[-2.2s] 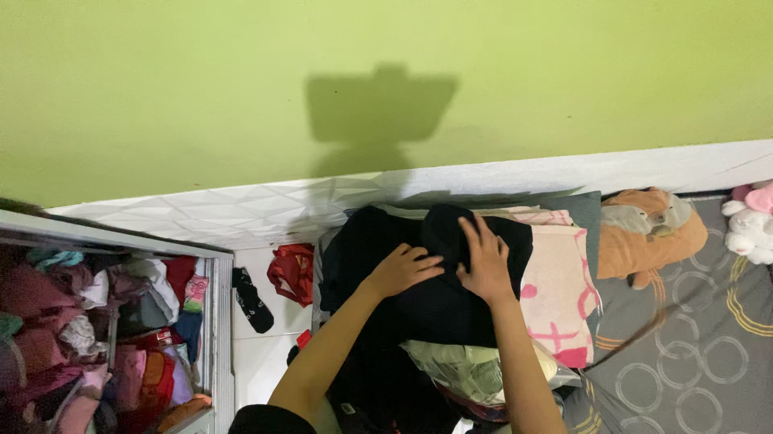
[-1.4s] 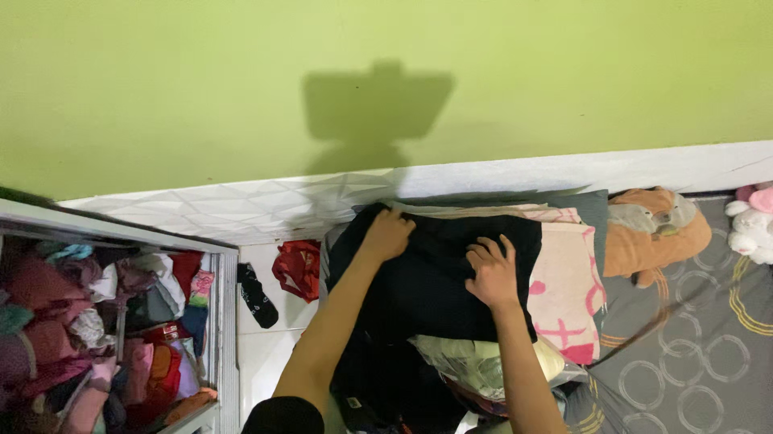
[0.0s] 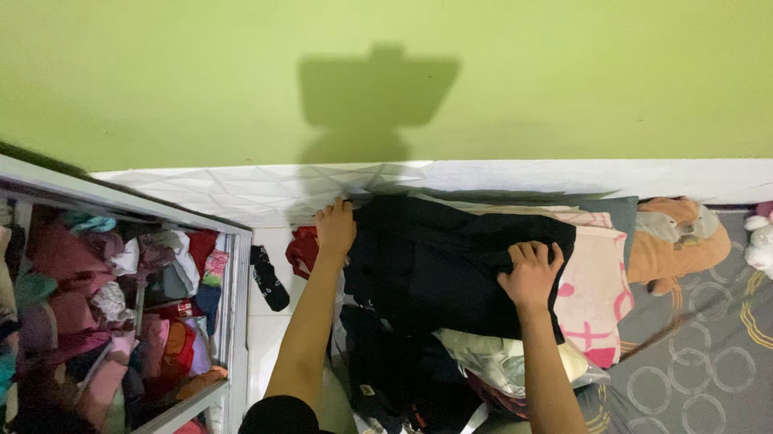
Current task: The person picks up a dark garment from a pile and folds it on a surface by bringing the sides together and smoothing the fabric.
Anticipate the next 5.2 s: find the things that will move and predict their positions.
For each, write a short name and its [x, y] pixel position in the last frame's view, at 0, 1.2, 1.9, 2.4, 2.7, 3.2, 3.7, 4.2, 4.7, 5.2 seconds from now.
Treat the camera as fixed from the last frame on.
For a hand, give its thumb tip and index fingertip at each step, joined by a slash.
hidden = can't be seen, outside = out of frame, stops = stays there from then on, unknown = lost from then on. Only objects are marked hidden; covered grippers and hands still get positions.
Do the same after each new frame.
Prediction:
black shirt with gold print: [453, 268] [457, 268] [456, 273] [456, 272] [458, 273] stops
left hand: [351, 222]/[346, 207] [399, 251]/[390, 230] [378, 255]/[379, 248] [373, 269]/[371, 258] [378, 256]/[377, 242] [407, 225]/[418, 202] [408, 234]/[405, 217] [360, 237]/[362, 218] [329, 224]/[329, 221] [360, 229]/[357, 212]
right hand: [504, 272]/[510, 251] [439, 244]/[439, 238] [441, 249]/[434, 242] [439, 254]/[434, 244] [432, 232]/[434, 217] [449, 221]/[451, 212] [448, 216]/[450, 211] [450, 215]/[451, 213] [453, 216]/[454, 213] [452, 227]/[460, 207]

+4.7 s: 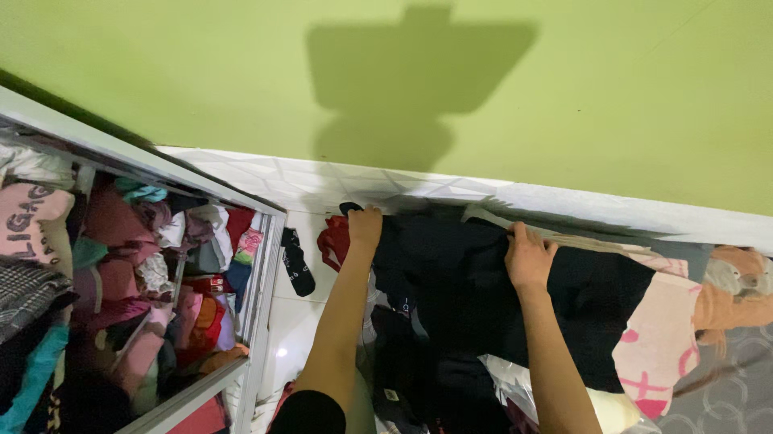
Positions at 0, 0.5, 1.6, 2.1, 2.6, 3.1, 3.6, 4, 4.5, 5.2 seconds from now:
black shirt with gold print: [507, 301] [511, 296] [508, 300] [514, 297] stops
left hand: [372, 221]/[373, 217] [405, 231]/[404, 213] [515, 228]/[507, 228] [509, 220]/[494, 226] [492, 217]/[482, 216] [504, 222]/[497, 209] [579, 310]/[563, 283] [546, 260]/[536, 252] [503, 242]/[495, 225] [493, 242]/[490, 225]
right hand: [512, 236]/[513, 233] [508, 247]/[520, 227] [595, 258]/[607, 249] [620, 263]/[623, 262] [603, 267]/[624, 258] [621, 269]/[643, 259] [614, 274]/[601, 282] [615, 287]/[603, 275] [591, 283]/[595, 276] [597, 268]/[602, 264]

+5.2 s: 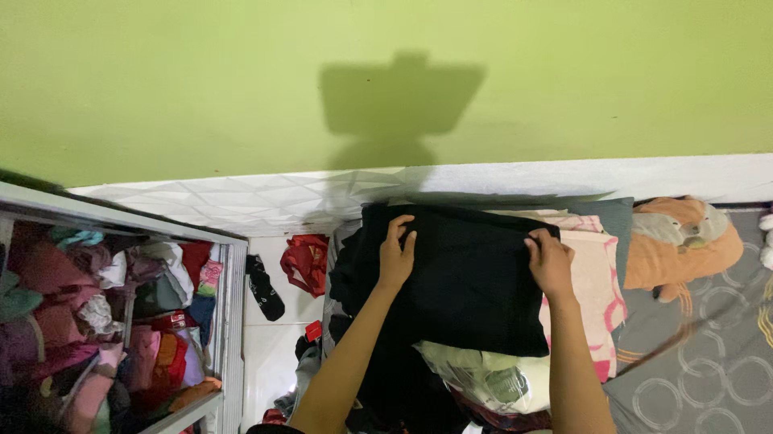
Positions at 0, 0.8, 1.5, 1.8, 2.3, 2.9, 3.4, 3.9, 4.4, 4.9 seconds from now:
left hand: [415, 232]/[411, 216] [426, 263]/[419, 236] [409, 245]/[410, 228] [416, 240]/[415, 219] [420, 245]/[412, 220] [415, 245]/[422, 232] [403, 248]/[415, 220] [409, 242]/[394, 215] [403, 254]/[387, 235] [403, 270]/[398, 260]
right hand: [525, 242]/[530, 237] [517, 236]/[529, 224] [489, 249]/[503, 220] [501, 250]/[524, 221] [501, 248]/[524, 221] [494, 250]/[509, 222] [499, 250]/[524, 222] [498, 246]/[522, 220] [445, 255]/[462, 221] [414, 284]/[419, 235]

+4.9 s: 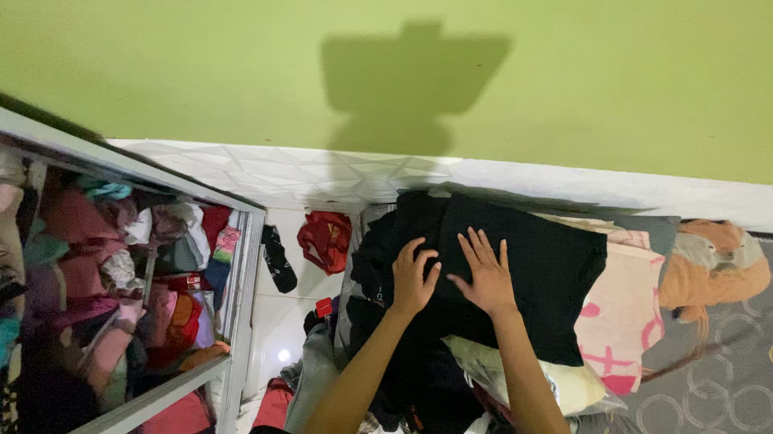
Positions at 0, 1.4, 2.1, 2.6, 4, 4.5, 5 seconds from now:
black shirt with gold print: [481, 271] [473, 272] [478, 268] [477, 267] [480, 258] [487, 254] [485, 246]
left hand: [439, 266]/[434, 255] [395, 279]/[386, 259] [390, 272]/[386, 270] [380, 278]/[383, 282] [349, 256]/[353, 253] [350, 253]/[348, 244] [347, 250]/[352, 244]
right hand: [449, 281]/[461, 232] [418, 293]/[422, 251] [412, 270]/[414, 261] [411, 264]/[398, 243] [388, 250]/[392, 238] [385, 243]/[387, 232] [359, 260]/[370, 228]

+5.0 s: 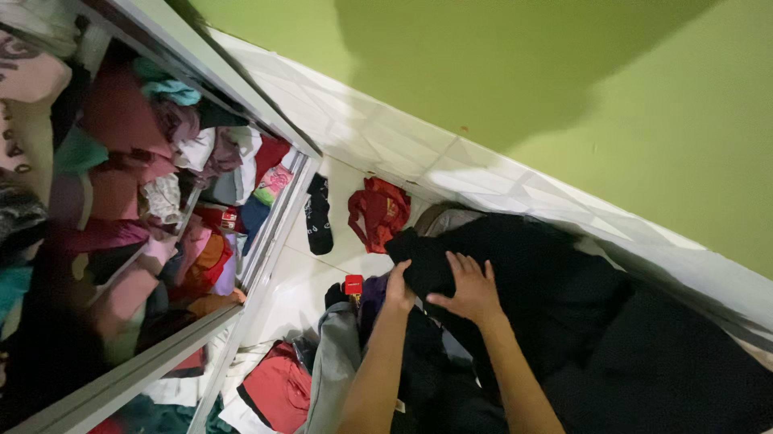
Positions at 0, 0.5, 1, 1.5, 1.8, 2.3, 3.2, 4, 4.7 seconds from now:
black shirt with gold print: [592, 335] [595, 334] [598, 333] [590, 334] [590, 332] [591, 327] [597, 343] [591, 371] [617, 394]
left hand: [407, 262]/[412, 254] [406, 260]/[407, 252] [401, 255]/[414, 251] [406, 257]/[424, 245] [417, 259]/[430, 247] [418, 259]/[424, 258] [426, 232]/[407, 232] [482, 281]/[481, 260] [587, 331]/[594, 308]
right hand: [432, 291]/[453, 255] [488, 274]/[487, 267] [477, 269]/[479, 265] [465, 280]/[470, 276] [452, 278]/[455, 273] [447, 269]/[458, 230] [461, 285]/[454, 268] [513, 307]/[500, 295] [571, 365]/[580, 337]

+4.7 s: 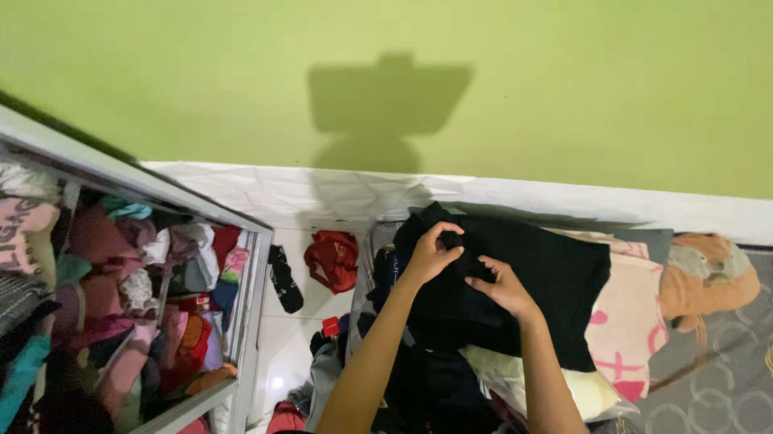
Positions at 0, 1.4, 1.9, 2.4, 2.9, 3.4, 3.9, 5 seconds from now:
left hand: [461, 251]/[459, 233] [507, 321]/[512, 304] [518, 328]/[515, 322] [474, 321]/[472, 310] [428, 311]/[426, 301] [404, 309]/[396, 304] [401, 320]/[393, 319] [392, 290]/[393, 276]
right hand: [467, 281]/[473, 262] [507, 302]/[508, 296] [512, 301]/[513, 298] [511, 295]/[507, 302] [511, 293]/[516, 294] [486, 300]/[494, 285] [451, 338]/[438, 295] [460, 303]/[459, 281]

